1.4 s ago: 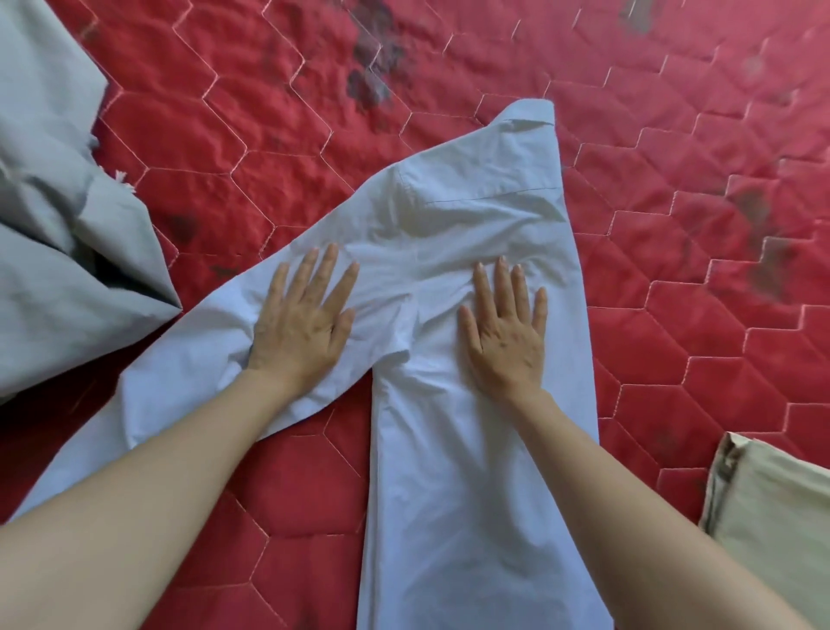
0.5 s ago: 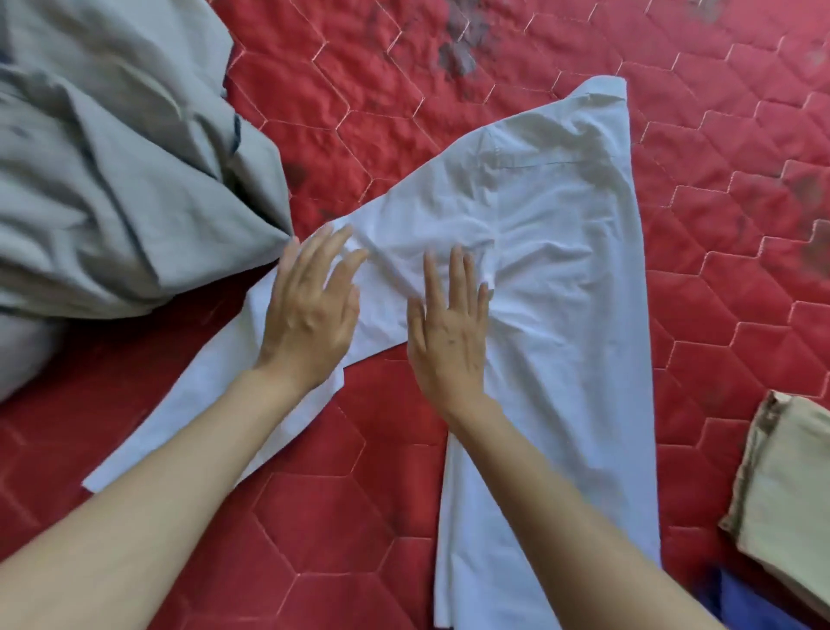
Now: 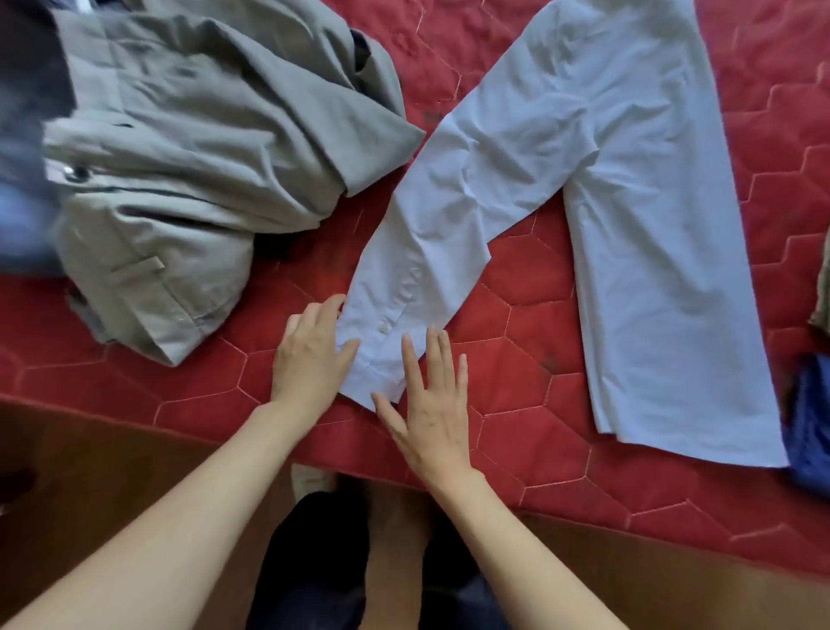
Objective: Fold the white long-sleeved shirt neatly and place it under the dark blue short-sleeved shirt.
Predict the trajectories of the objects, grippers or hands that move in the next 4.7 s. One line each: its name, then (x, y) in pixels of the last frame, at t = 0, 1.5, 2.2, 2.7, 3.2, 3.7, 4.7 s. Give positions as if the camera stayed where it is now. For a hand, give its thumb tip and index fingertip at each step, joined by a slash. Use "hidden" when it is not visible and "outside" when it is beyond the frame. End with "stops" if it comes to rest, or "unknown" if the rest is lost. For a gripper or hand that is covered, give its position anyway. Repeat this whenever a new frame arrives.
white long-sleeved shirt: (629, 201) (601, 226) (592, 218) (582, 235) (585, 236) (597, 226) (607, 225)
left hand: (354, 339)/(338, 296) outside/(819, 228) (764, 246)/(767, 210) (615, 167)/(593, 129) (579, 158)/(577, 109) (568, 133)/(572, 114) (570, 153)/(577, 155)
right hand: (378, 387)/(408, 335) outside outside (709, 145)/(696, 155) (657, 146)/(650, 115) (653, 85)/(646, 90) (675, 122)/(666, 133)

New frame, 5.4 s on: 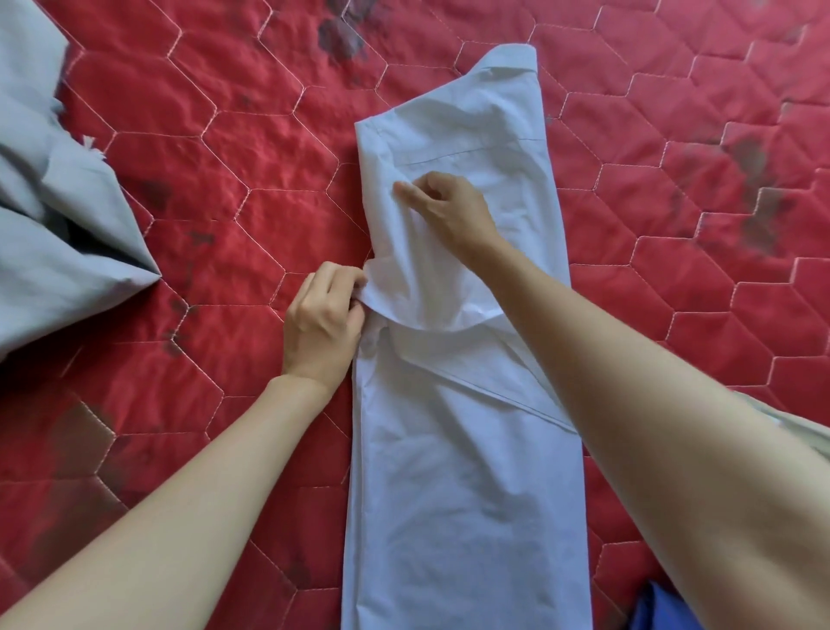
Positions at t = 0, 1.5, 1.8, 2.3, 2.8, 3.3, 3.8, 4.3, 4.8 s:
white long-sleeved shirt: (460, 344) (476, 362) (473, 365) (478, 370) (496, 369) (487, 364) (492, 364) (485, 358) (475, 359)
left hand: (347, 304)/(356, 286) (370, 319)/(385, 331) (375, 323)/(388, 332) (374, 326)/(388, 333) (416, 333)/(401, 336) (417, 328)/(409, 330) (436, 362)/(416, 342) (376, 331)/(389, 294) (386, 323)/(380, 293)
right hand: (397, 187)/(407, 207) (629, 397)/(621, 386) (636, 391)/(651, 377) (702, 444)/(684, 440) (710, 431)/(714, 427) (700, 426)/(724, 412) (708, 417)/(746, 426) (733, 408)/(795, 397) (507, 282)/(509, 260)

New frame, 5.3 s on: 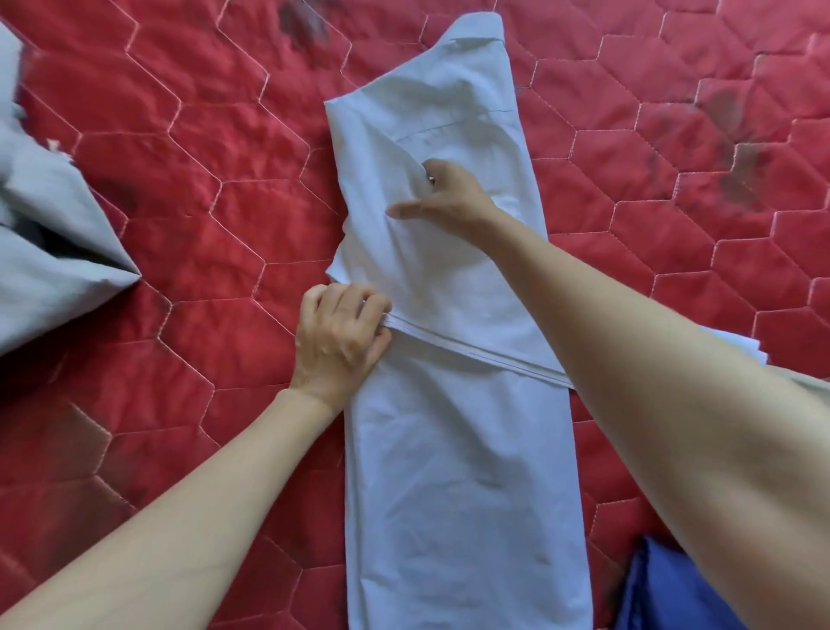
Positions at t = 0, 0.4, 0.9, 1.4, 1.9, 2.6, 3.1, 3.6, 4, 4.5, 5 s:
white long-sleeved shirt: (454, 325) (446, 319) (451, 320) (447, 318) (443, 322) (460, 325) (458, 332) (463, 318) (478, 314) (491, 323) (465, 343)
left hand: (373, 313)/(376, 307) (363, 310)/(361, 317) (382, 286)/(380, 283) (354, 294)/(357, 286) (351, 284)/(349, 301) (365, 294)/(372, 309) (387, 303)/(372, 310) (514, 331)/(528, 292) (525, 327)/(538, 284) (529, 328)/(536, 287) (535, 287)/(527, 280)
right hand: (389, 210)/(413, 201) (392, 182)/(391, 161) (420, 179)/(423, 177) (395, 319)/(397, 297) (398, 309)/(413, 317) (557, 364)/(553, 354) (557, 384)/(552, 378) (667, 376)/(718, 358) (732, 369)/(726, 379) (754, 369)/(762, 380) (413, 428)/(419, 430)

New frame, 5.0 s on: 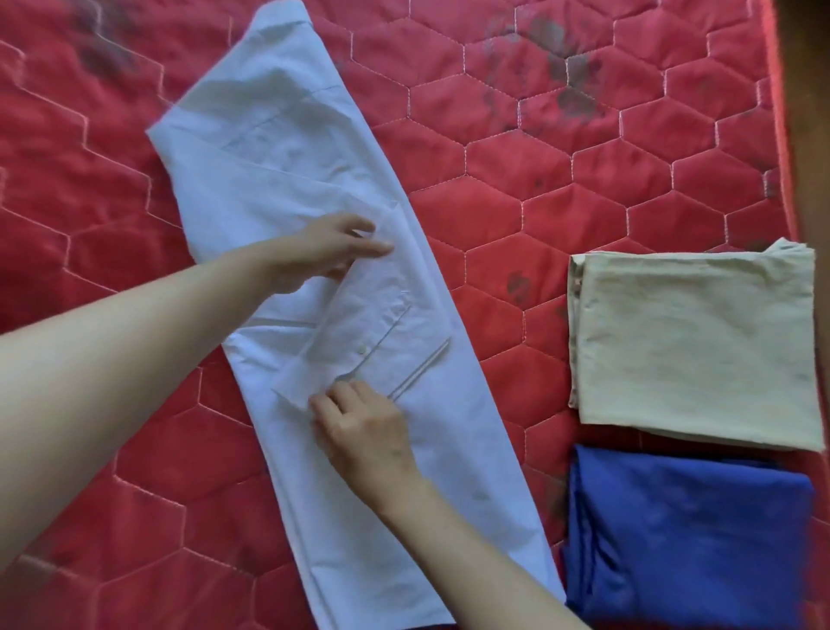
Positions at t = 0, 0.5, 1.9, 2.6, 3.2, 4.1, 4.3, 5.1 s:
white long-sleeved shirt: (344, 318) (345, 314) (342, 314) (339, 339) (345, 344) (311, 264) (298, 270) (357, 434)
left hand: (392, 246)/(390, 242) (396, 242)/(395, 225) (386, 346)/(387, 301) (304, 501)/(298, 450) (269, 470)/(292, 457) (182, 273)/(189, 270) (213, 292)/(206, 296) (310, 616)/(301, 622)
right hand: (318, 413)/(325, 414) (432, 293)/(443, 287) (415, 356)/(441, 320) (484, 444)/(477, 402) (471, 398)/(433, 417) (373, 201)/(383, 204) (350, 217)/(369, 226) (487, 530)/(500, 522)

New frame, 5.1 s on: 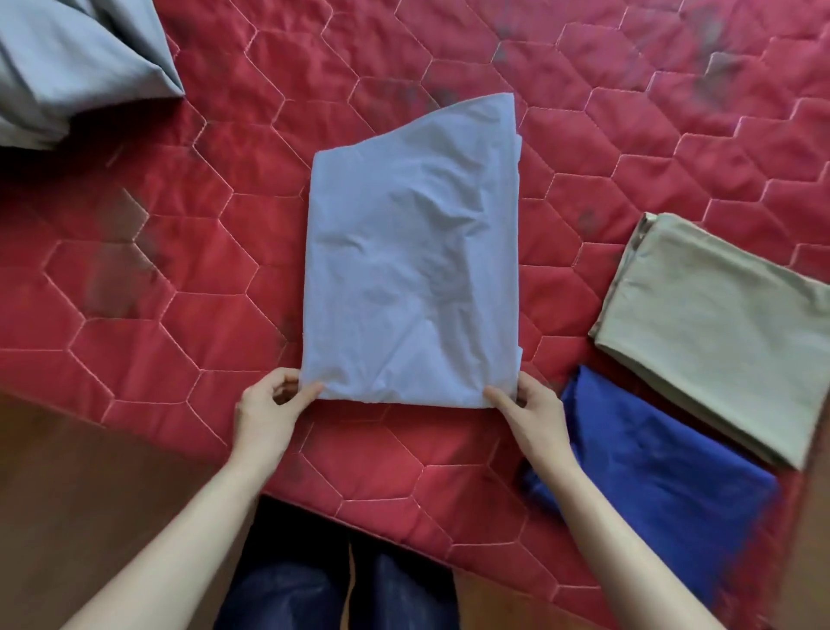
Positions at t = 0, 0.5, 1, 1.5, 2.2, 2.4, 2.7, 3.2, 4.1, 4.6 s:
white long-sleeved shirt: (415, 266) (413, 266) (420, 267) (422, 248) (417, 254) (419, 253) (419, 256) (422, 259) (422, 261) (421, 270)
left hand: (323, 383)/(316, 383) (339, 271)/(327, 261) (337, 195)/(335, 199) (365, 191)/(360, 147) (335, 336)/(321, 292) (320, 364)/(299, 340) (313, 393)/(307, 387) (303, 391)/(292, 364) (399, 252)/(400, 208) (381, 169)/(379, 134)
right hand: (486, 386)/(494, 395) (517, 303)/(511, 310) (519, 233)/(516, 242) (492, 197)/(517, 169) (502, 371)/(527, 342) (496, 388)/(514, 379) (507, 399)/(508, 398) (523, 399)/(528, 392) (463, 262)/(479, 223) (506, 174)/(529, 146)

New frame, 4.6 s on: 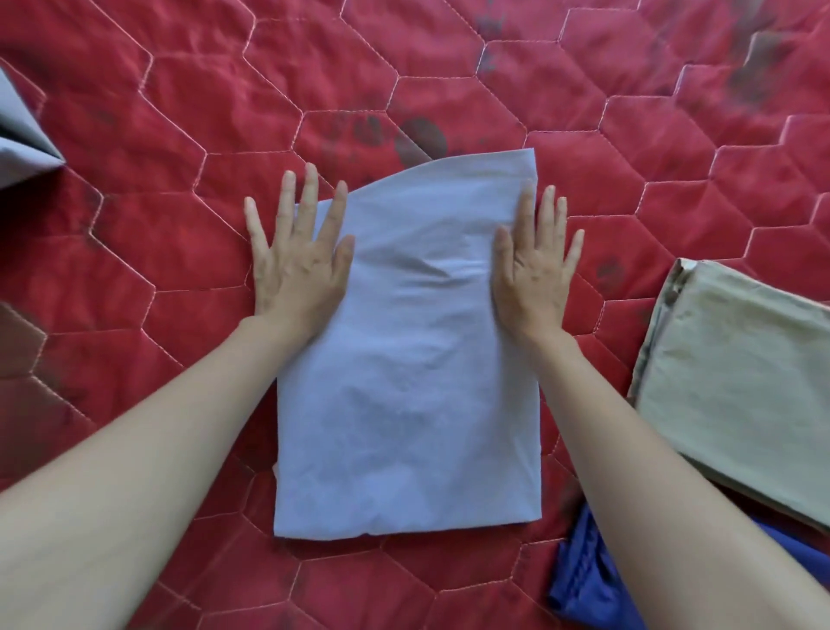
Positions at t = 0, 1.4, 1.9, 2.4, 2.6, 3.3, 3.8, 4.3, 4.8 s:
white long-sleeved shirt: (410, 357) (407, 357) (412, 248) (407, 250) (404, 250) (398, 252) (397, 254) (387, 281) (410, 399)
left hand: (345, 236)/(337, 187) (317, 385)/(335, 389) (322, 284)/(306, 278) (318, 276)/(301, 269) (323, 287)/(300, 275) (362, 234)/(350, 186) (317, 253)/(286, 209) (305, 273)/(270, 227) (318, 376)/(302, 319)
right hand: (505, 227)/(532, 186) (497, 385)/(458, 389) (496, 280)/(496, 285) (511, 272)/(506, 283) (506, 263)/(503, 271) (395, 227)/(399, 187) (477, 216)/(509, 170) (463, 255)/(490, 205) (485, 386)/(527, 340)

